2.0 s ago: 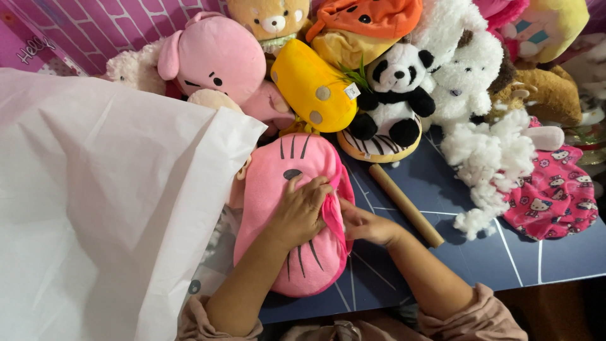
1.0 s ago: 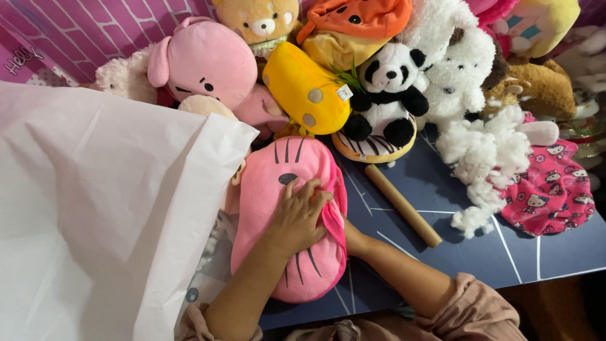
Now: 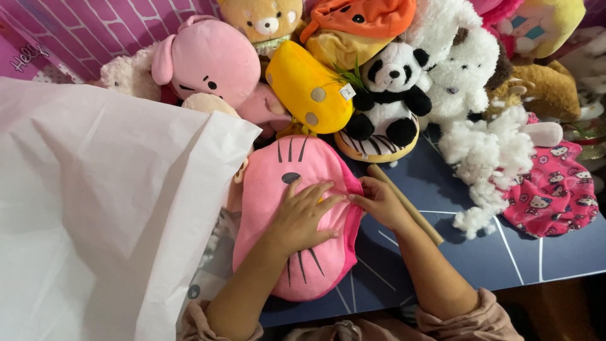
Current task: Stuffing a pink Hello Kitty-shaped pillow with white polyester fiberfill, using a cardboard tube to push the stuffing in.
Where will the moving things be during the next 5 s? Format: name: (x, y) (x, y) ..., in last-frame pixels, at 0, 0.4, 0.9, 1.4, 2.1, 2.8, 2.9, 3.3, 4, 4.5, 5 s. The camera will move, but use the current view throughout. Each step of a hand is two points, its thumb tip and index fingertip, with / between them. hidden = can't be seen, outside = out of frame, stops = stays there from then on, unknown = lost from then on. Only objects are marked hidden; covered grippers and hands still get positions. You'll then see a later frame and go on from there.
clump of white fiberfill: (487, 163) (487, 163) (487, 152) (495, 144) (469, 150) (385, 162) (369, 174) (345, 200) (346, 206) (344, 204) (341, 217)
left hand: (336, 236)/(341, 198) (339, 237)/(351, 201) (335, 239)/(364, 202) (339, 213)/(349, 208) (336, 212)/(337, 213) (329, 201)/(332, 200) (328, 199)/(331, 198) (323, 193)/(325, 196) (321, 202)/(322, 206) (320, 207)/(322, 208) (318, 198)/(323, 202)
right hand: (347, 197)/(349, 190) (433, 198)/(440, 182) (463, 215)/(455, 201) (431, 151)/(454, 115) (464, 138)/(481, 122) (399, 157)/(419, 142) (375, 168)/(395, 152) (341, 192)/(347, 171) (344, 213)/(327, 182) (343, 174)/(345, 151) (327, 216)/(330, 196)

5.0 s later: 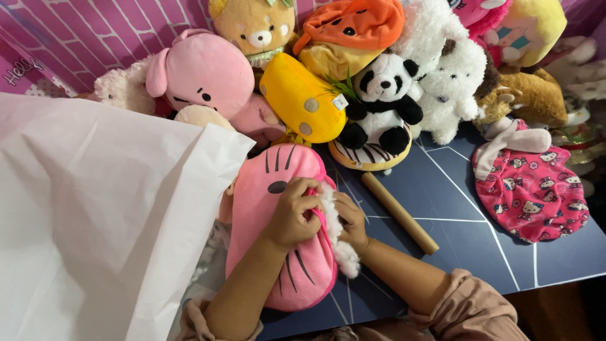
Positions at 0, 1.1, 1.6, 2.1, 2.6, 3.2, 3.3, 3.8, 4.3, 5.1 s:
pink Hello Kitty pillow: (282, 227) (287, 227) (286, 229) (285, 228) (286, 226) (284, 224) (283, 224) (281, 224) (284, 222) (312, 230)
clump of white fiberfill: (335, 227) (347, 234) (347, 234) (348, 235) (349, 235) (351, 240) (352, 241) (351, 242) (349, 218) (347, 175)
left hand: (312, 208)/(318, 213) (320, 222)/(322, 222) (319, 222)/(322, 222) (321, 218)/(325, 218) (323, 222)/(325, 222) (325, 215)/(329, 215) (327, 220)/(327, 215) (330, 219)/(323, 214) (326, 212)/(328, 207) (339, 187)/(344, 172)
right hand: (322, 226)/(324, 206) (340, 190)/(341, 167) (338, 195)/(335, 172) (319, 212)/(320, 205) (315, 186)/(320, 175) (327, 210)/(327, 191) (320, 208)/(328, 189) (346, 217)/(347, 196) (321, 233)/(326, 220) (362, 211)/(371, 226)

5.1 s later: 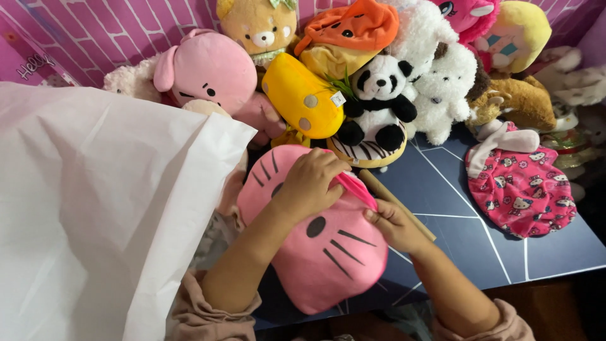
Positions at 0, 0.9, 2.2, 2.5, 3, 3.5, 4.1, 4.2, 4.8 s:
pink Hello Kitty pillow: (314, 227) (316, 188) (320, 200) (322, 201) (326, 215) (326, 202) (326, 217) (326, 216) (331, 230)
clump of white fiberfill: (348, 174) (319, 162) (285, 162) (318, 160) (332, 176) hidden hidden hidden hidden
left hand: (341, 187)/(346, 172) (326, 175)/(307, 181) (304, 177)/(281, 180) (303, 195)/(292, 169) (307, 191)/(296, 182) (289, 171)/(297, 166) (301, 162)/(275, 179) (297, 164)/(277, 179) (291, 191)/(288, 164)
right hand: (362, 209)/(371, 224) (346, 201)/(351, 173) (323, 200)/(325, 159) (314, 222)/(311, 188) (321, 221)/(332, 209) (340, 206)/(346, 151) (346, 187)/(365, 192) (343, 186)/(345, 158) (366, 206)/(363, 176)

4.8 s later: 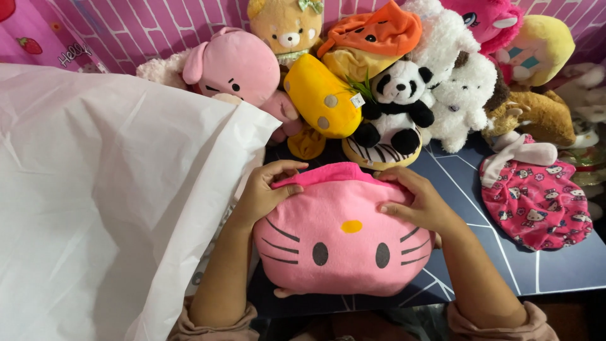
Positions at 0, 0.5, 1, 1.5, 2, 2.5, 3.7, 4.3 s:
pink Hello Kitty pillow: (343, 230) (331, 202) (332, 207) (331, 205) (327, 205) (326, 206) (320, 201) (320, 194)
clump of white fiberfill: hidden hidden (353, 231) hidden hidden hidden (343, 218) hidden
left hand: (306, 190)/(305, 163) (280, 191)/(280, 181) (303, 252)/(304, 223) (305, 244)/(293, 223) (295, 229)/(290, 230) (292, 224)/(293, 225) (299, 213)/(302, 215) (301, 194)/(301, 192)
right hand: (379, 209)/(378, 179) (389, 185)/(394, 183) (388, 212)/(397, 207) (322, 251)/(321, 232) (321, 226)/(316, 210) (326, 222)/(316, 228) (371, 233)/(375, 186) (368, 190)/(371, 181)

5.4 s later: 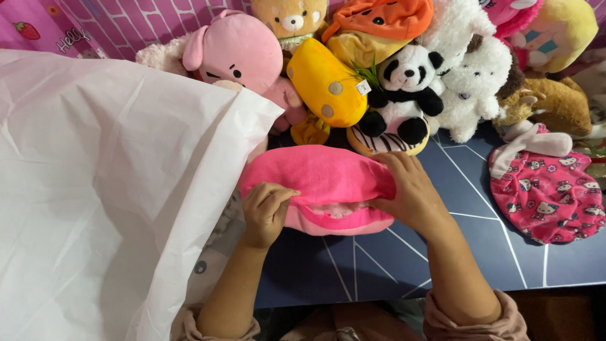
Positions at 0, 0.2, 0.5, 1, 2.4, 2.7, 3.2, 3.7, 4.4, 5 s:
pink Hello Kitty pillow: (322, 189) (317, 192) (320, 191) (324, 188) (326, 186) (325, 184) (341, 218) (339, 216) (342, 227) (317, 223)
left hand: (295, 190)/(299, 191) (301, 198)/(305, 200) (297, 192)/(300, 192) (302, 195)/(304, 193) (298, 196)/(300, 196) (297, 194)/(298, 190) (305, 156)/(299, 161) (308, 160)/(299, 164) (337, 164)/(334, 164) (361, 228)/(344, 185)
right hand: (371, 206)/(375, 159) (366, 205)/(356, 166) (368, 205)/(370, 157) (350, 234)/(350, 209) (350, 203)/(348, 185) (359, 193)/(354, 185) (376, 150)/(375, 149) (356, 158)/(361, 154) (338, 194)/(343, 191) (357, 180)/(349, 193)

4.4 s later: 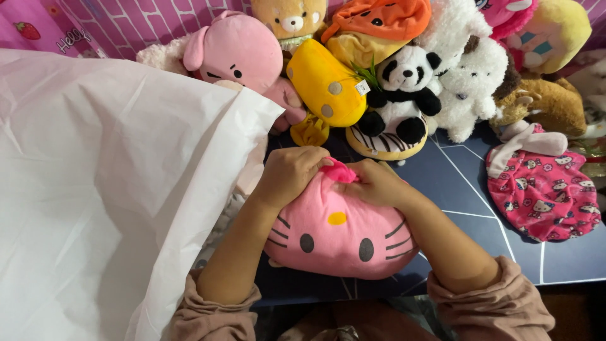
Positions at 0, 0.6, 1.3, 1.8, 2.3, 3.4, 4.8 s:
pink Hello Kitty pillow: (339, 223) (314, 220) (314, 214) (338, 182) (323, 213) (332, 224) (327, 228)
left hand: (333, 160)/(331, 160) (358, 224)/(341, 182) (306, 187)/(310, 174) (326, 211)/(281, 150) (289, 192)/(268, 172) (358, 235)/(324, 191) (344, 174)/(327, 160)
right hand: (335, 191)/(340, 188) (354, 178)/(346, 190) (353, 190)/(349, 189) (387, 177)/(379, 171) (364, 190)/(357, 185) (357, 183)/(355, 191) (353, 191)/(353, 196)

